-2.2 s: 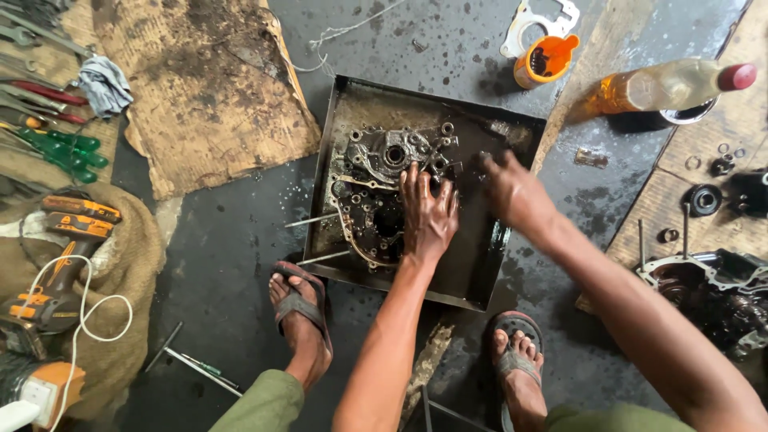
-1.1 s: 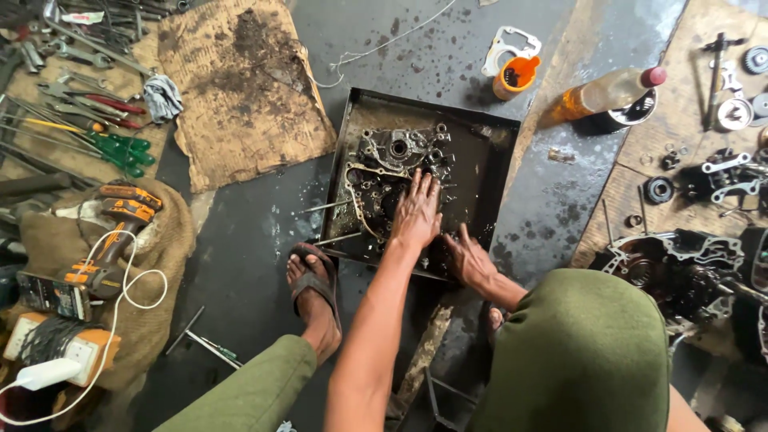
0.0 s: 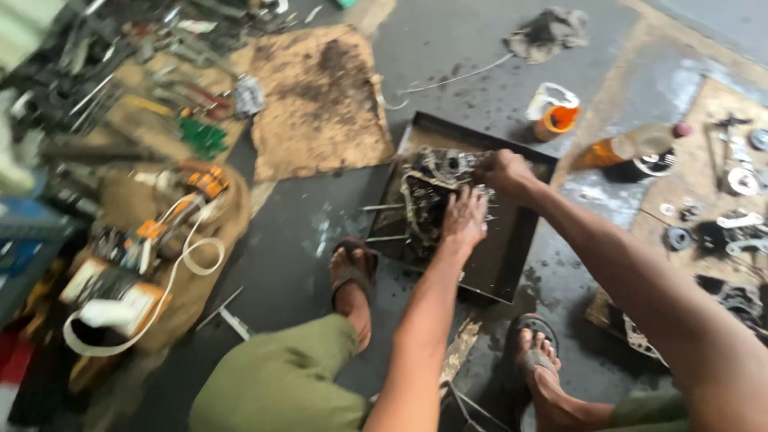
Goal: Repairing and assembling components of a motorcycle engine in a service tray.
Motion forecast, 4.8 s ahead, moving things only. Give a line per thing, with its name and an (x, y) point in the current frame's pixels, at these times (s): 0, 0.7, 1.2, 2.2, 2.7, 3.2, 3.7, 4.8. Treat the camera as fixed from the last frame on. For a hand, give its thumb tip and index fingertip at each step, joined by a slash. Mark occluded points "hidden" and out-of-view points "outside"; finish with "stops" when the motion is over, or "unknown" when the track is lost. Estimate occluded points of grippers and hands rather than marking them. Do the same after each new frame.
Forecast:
crumpled grey rag: (547, 34) (547, 34) (547, 34) (547, 34) (547, 34) (547, 34) (535, 30) (477, 64)
left hand: (484, 221)/(486, 196) (488, 202)/(489, 194) (496, 218)/(495, 220) (474, 210)/(481, 202) (489, 216)/(482, 203) (485, 215)/(479, 202) (481, 204)/(475, 195) (491, 218)/(487, 210)
right hand: (480, 176)/(482, 173) (509, 157)/(509, 150) (519, 188)/(524, 179) (509, 214)/(510, 204) (517, 203)/(514, 198) (550, 42)/(541, 32) (543, 39)/(545, 35) (502, 74)/(496, 71)

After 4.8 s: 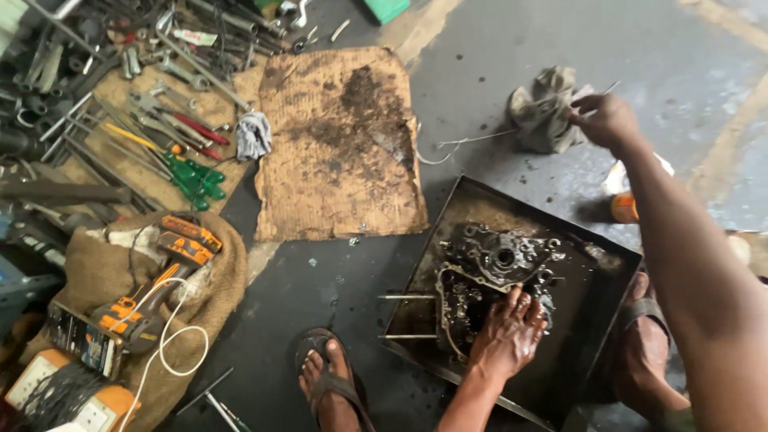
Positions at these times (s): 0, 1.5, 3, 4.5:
crumpled grey rag: (548, 110) hidden (608, 143) (608, 143)
left hand: (542, 324)/(535, 303) (355, 406)/(347, 372) (566, 319)/(564, 284) (570, 298)/(569, 250)
right hand: (577, 120)/(568, 114) (21, 377)/(49, 344) (560, 323)/(576, 292) (543, 345)/(536, 339)

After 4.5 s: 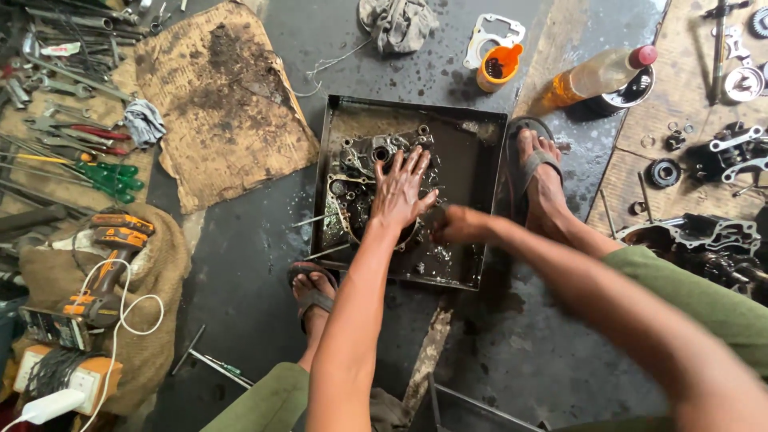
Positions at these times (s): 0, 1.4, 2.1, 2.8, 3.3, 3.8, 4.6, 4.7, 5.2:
left hand: (436, 190)/(423, 147) (420, 146)/(416, 142) (402, 194)/(398, 166) (393, 188)/(387, 167) (393, 200)/(378, 172) (387, 201)/(371, 175) (376, 213)/(368, 174) (385, 217)/(371, 170) (402, 208)/(366, 172)
right hand: (438, 239)/(437, 235) (421, 139)/(413, 130) (463, 229)/(451, 200) (409, 169)/(399, 168) (394, 160)/(382, 164) (432, 179)/(432, 181) (457, 264)/(442, 266) (440, 245)/(426, 249) (357, 164)/(348, 162)

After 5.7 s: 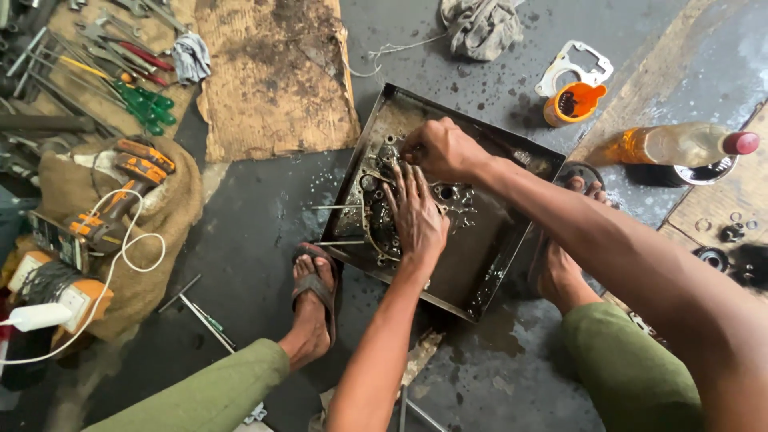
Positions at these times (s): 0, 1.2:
left hand: (445, 211)/(415, 164) (421, 206)/(421, 153)
right hand: (416, 155)/(401, 148) (430, 140)/(415, 136)

